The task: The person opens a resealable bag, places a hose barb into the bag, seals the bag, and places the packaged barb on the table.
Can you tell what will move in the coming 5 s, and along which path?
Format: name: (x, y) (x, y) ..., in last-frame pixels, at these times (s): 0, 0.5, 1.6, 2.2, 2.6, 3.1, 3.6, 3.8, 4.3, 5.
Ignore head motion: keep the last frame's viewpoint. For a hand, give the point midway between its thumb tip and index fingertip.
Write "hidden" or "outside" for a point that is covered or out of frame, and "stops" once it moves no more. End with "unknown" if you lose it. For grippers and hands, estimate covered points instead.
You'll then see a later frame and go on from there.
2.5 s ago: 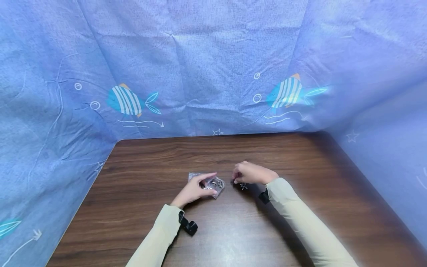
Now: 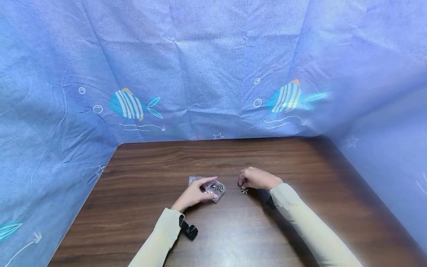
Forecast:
small metal hose barb: (242, 188) (239, 185) (221, 187) hidden hidden hidden hidden hidden hidden hidden
small metal hose barb: hidden hidden hidden (242, 190) (242, 191) (241, 190) (241, 190) (241, 190) (241, 189) (235, 184)
right hand: (243, 189) (240, 187) (221, 189) (240, 189) (243, 191) (242, 192) (242, 192) (242, 191) (242, 191) (235, 185)

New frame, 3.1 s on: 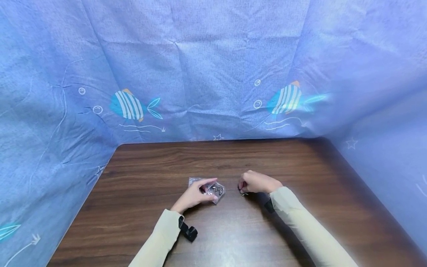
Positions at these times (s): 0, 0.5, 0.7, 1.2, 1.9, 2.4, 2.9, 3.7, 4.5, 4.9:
small metal hose barb: (242, 191) (241, 191) (241, 191) (241, 190) (235, 186) (225, 185) (218, 186) hidden hidden hidden
right hand: (242, 193) (242, 193) (242, 193) (242, 192) (235, 186) (226, 185) (218, 188) (240, 189) (247, 192) (246, 191)

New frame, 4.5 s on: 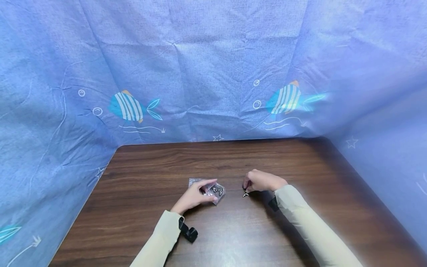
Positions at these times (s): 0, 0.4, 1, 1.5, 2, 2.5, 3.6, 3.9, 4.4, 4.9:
small metal hose barb: (246, 191) (245, 191) (244, 191) (241, 190) (234, 186) (226, 186) (218, 186) hidden hidden hidden
right hand: (247, 192) (246, 191) (247, 192) (243, 191) (235, 188) (227, 188) (218, 188) (221, 189) (235, 193) (243, 196)

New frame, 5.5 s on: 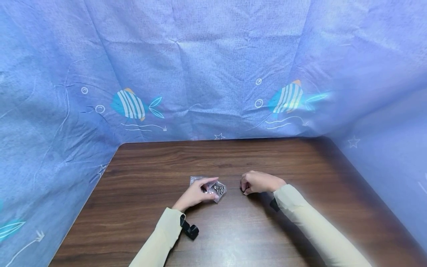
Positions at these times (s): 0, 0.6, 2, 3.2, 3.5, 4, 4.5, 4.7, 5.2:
small metal hose barb: (244, 193) (242, 191) (225, 183) hidden hidden hidden hidden hidden hidden
right hand: (246, 195) (244, 192) (225, 185) (224, 186) (231, 187) (243, 189) (248, 193) stops

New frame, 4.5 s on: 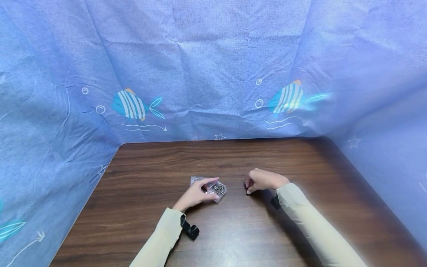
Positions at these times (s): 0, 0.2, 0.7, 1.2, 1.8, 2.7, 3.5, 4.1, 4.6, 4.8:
small metal hose barb: (248, 193) (247, 192) (246, 189) (245, 188) (239, 184) (226, 181) (219, 184) hidden hidden hidden
left hand: (218, 189) (218, 189) (217, 189) (218, 189) (218, 189) (218, 189) (218, 189) (218, 186) (214, 180) (216, 181)
right hand: (249, 193) (250, 193) (248, 192) (247, 190) (241, 185) (227, 183) (219, 186) (222, 188) (223, 199) (222, 204)

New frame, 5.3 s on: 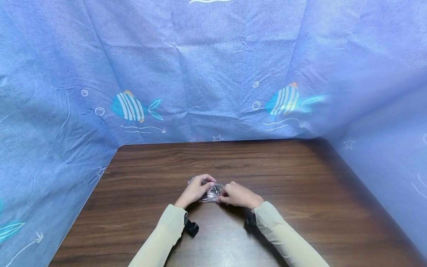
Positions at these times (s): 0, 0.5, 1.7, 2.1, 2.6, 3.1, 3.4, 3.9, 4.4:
clear resealable plastic bag: (211, 192) (212, 192) (219, 186) (220, 186) (220, 186) (220, 186) stops
left hand: (214, 184) (210, 176) (207, 172) (206, 172) (209, 173) (210, 172) stops
right hand: (220, 203) (227, 187) (231, 170) (231, 170) (230, 169) (228, 172) (228, 172) (227, 172) (224, 174)

